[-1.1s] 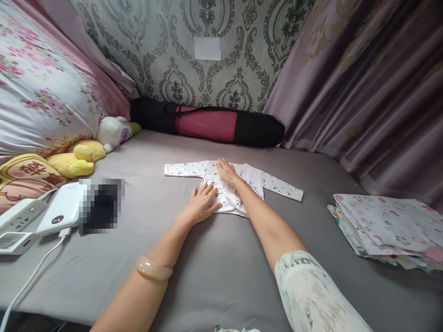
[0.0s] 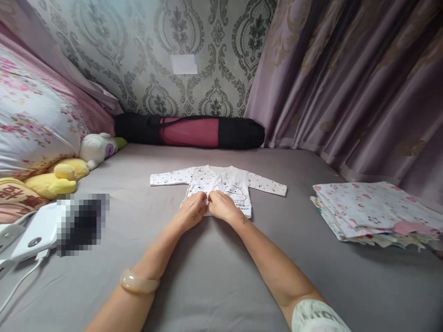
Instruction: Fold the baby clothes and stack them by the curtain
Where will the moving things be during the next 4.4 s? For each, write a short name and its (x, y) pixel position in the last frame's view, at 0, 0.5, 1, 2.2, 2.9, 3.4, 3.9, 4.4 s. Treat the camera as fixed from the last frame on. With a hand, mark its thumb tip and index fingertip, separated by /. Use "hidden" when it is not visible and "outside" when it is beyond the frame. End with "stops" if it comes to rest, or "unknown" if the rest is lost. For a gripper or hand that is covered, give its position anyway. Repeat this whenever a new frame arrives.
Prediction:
left hand: (204, 206)/(208, 200) (201, 201)/(209, 196) (213, 183)/(211, 187) (225, 193)/(224, 188) (224, 198)/(217, 187) (226, 200)/(218, 189) (181, 191)/(180, 197) (182, 205)/(181, 204)
right hand: (212, 202)/(208, 201) (240, 198)/(236, 202) (247, 210)/(252, 217) (232, 188)/(233, 180) (223, 178)/(229, 172) (222, 174)/(230, 168) (205, 187)/(211, 177) (201, 185)/(203, 175)

